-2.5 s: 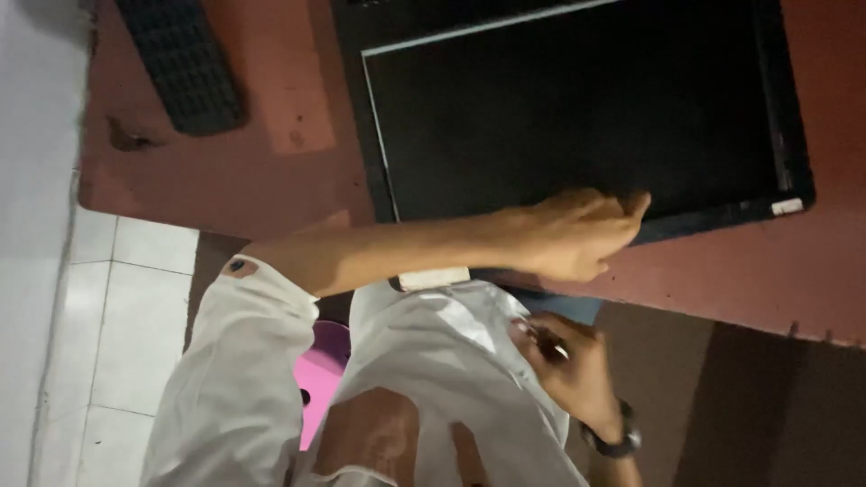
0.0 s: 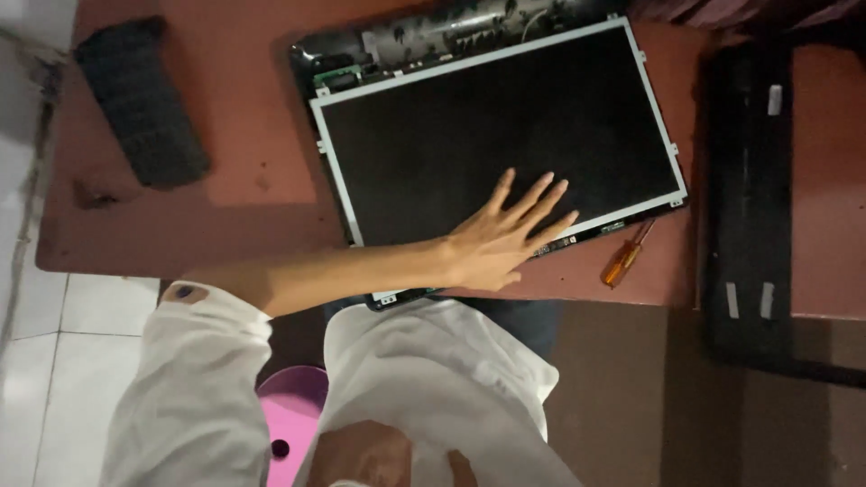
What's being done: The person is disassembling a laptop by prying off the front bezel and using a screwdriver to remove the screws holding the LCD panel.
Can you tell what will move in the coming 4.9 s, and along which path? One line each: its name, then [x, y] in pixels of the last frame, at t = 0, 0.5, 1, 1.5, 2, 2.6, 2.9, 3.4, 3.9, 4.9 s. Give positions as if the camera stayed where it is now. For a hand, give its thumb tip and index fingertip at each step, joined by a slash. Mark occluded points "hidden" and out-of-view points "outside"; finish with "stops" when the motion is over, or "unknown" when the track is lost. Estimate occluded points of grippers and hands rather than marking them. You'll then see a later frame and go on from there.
LCD panel in black rear casing: [494, 149] [464, 166] [449, 176] [453, 177] [453, 177] [442, 211] [433, 220] [421, 234] [407, 188] [411, 151]
small orange-handled screwdriver: [628, 254] [628, 254] [628, 254] [645, 205] [674, 154] [618, 170] [593, 178] [554, 190] [513, 304] [618, 171]
left hand: [515, 277]/[578, 215] [447, 293]/[515, 261] [480, 300]/[492, 255] [549, 161]/[541, 91] [544, 175]/[543, 102] [463, 395]/[521, 329] [398, 406]/[410, 346] [369, 344]/[430, 347] [259, 270]/[317, 207] [428, 156]/[443, 51]

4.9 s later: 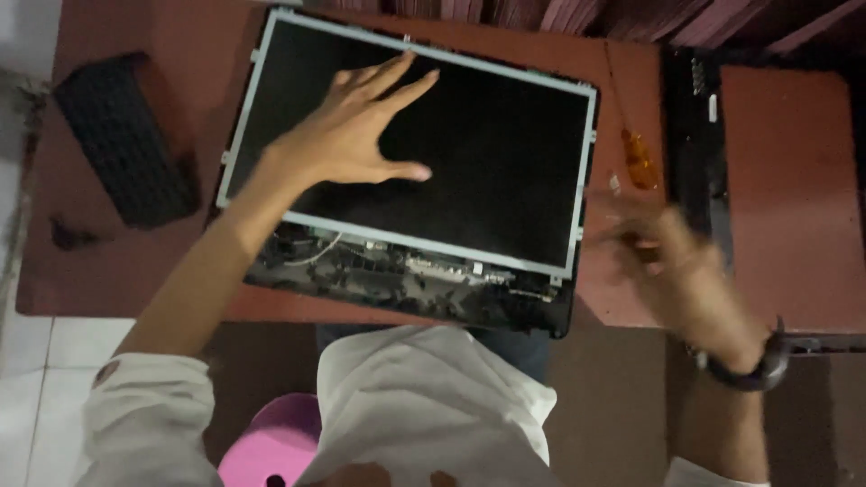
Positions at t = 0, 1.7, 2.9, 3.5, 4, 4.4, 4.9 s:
small orange-handled screwdriver: [617, 192] [647, 170] stops
long screwdriver with thick orange handle: [635, 143] hidden outside outside outside outside outside
left hand: [423, 176]/[435, 71] [621, 109]/[646, 89] [613, 127]/[614, 124] [612, 127]/[613, 124] [611, 127]/[613, 124] [619, 121]/[636, 93] [740, 62]/[713, 19]

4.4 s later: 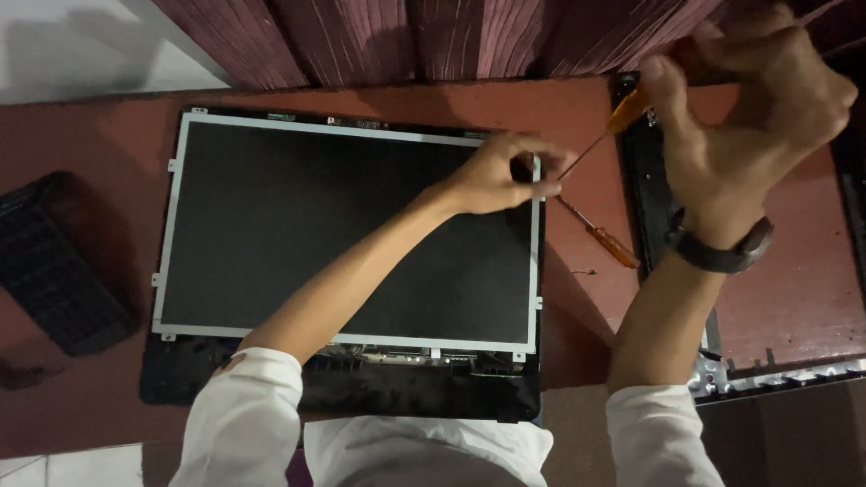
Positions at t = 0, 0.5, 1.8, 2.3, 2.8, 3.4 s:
long screwdriver with thick orange handle: [629, 111] [653, 99] [656, 97] [647, 96] [664, 88] [670, 112]
left hand: [560, 191]/[572, 164] [662, 163]/[627, 117] [643, 151]/[656, 117] [651, 148]/[656, 109] [653, 154]/[669, 92] [539, 176]/[557, 165]
right hand: [646, 59]/[697, 57] [648, 120]/[663, 54] [694, 72]/[676, 54] [689, 96]/[704, 36] [643, 103]/[697, 44] [711, 89]/[682, 60]

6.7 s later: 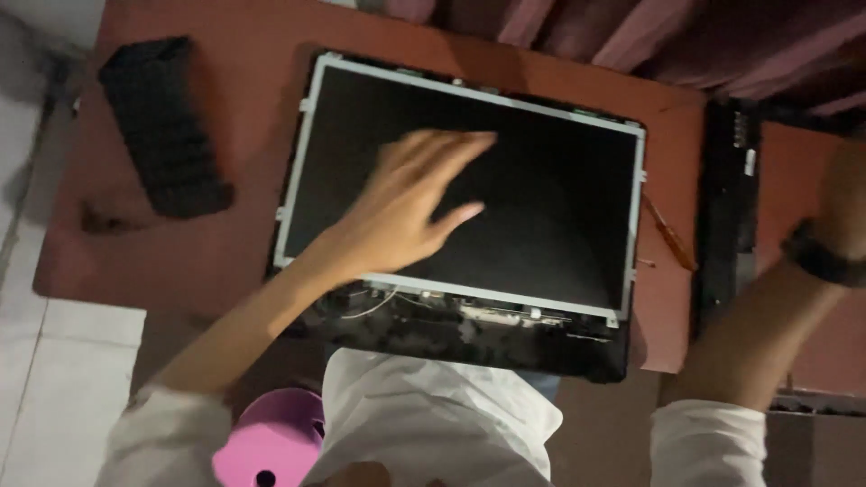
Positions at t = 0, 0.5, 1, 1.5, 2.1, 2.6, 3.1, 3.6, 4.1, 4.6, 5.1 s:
long screwdriver with thick orange handle: hidden [795, 60] [778, 61] [805, 54] [804, 33] [800, 32] [777, 40] [798, 35] [787, 18] [800, 36] [806, 22]
left hand: [477, 205]/[484, 140] [656, 129]/[664, 122] [651, 132]/[655, 124] [652, 132]/[656, 125] [768, 70]/[798, 37] [777, 69]/[796, 42] [792, 90]/[797, 42] [781, 84]/[776, 67] [784, 57]/[758, 44] [756, 72]/outside [747, 59]/[747, 46]
right hand: outside/[810, 75] [826, 19]/outside [793, 23]/outside outside [845, 25]/outside [824, 14]/outside outside [863, 10]/outside [790, 15]/outside outside [811, 22]/outside

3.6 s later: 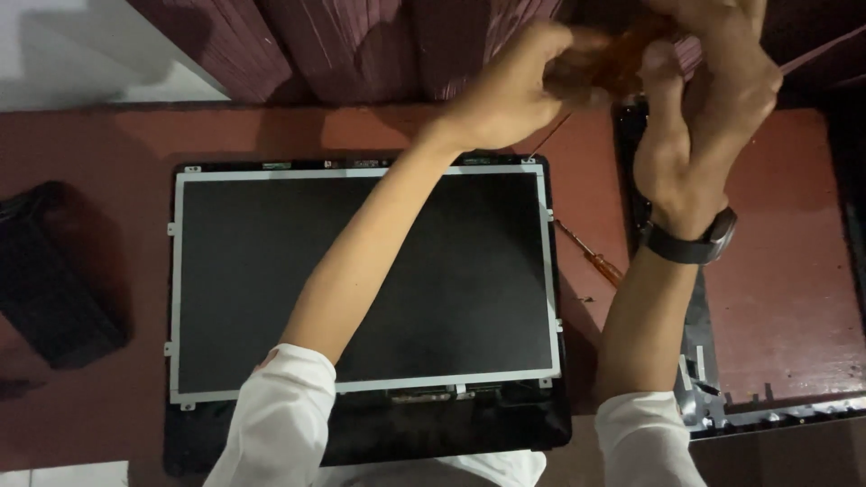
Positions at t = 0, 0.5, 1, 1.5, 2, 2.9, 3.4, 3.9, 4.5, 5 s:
long screwdriver with thick orange handle: [613, 68] [596, 51] [616, 67] [618, 51] [638, 48] hidden hidden hidden [35, 97] [5, 108]
left hand: [625, 111]/[615, 93] [622, 81]/[590, 72] [607, 94]/outside [593, 83]/[583, 74] [517, 167]/[522, 165] [41, 312]/[43, 300] [61, 302]/[78, 297] [45, 271]/[23, 246] [195, 167]/[200, 150] [195, 170]/[199, 151]
right hand: [647, 47]/[646, 6] [575, 64]/[629, 24] [652, 17]/outside [589, 74]/outside [620, 38]/outside unknown

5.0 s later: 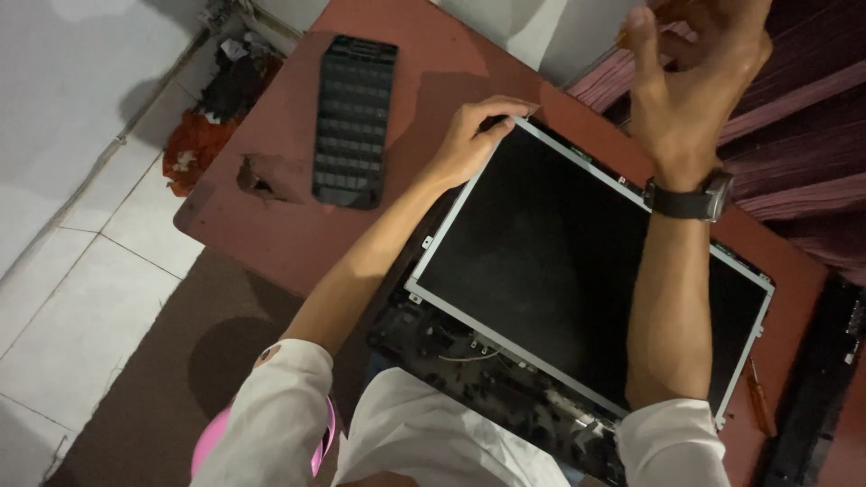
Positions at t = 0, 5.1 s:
long screwdriver with thick orange handle: [628, 35] [618, 15]
left hand: [513, 122]/[532, 112] [619, 46]/[609, 28]

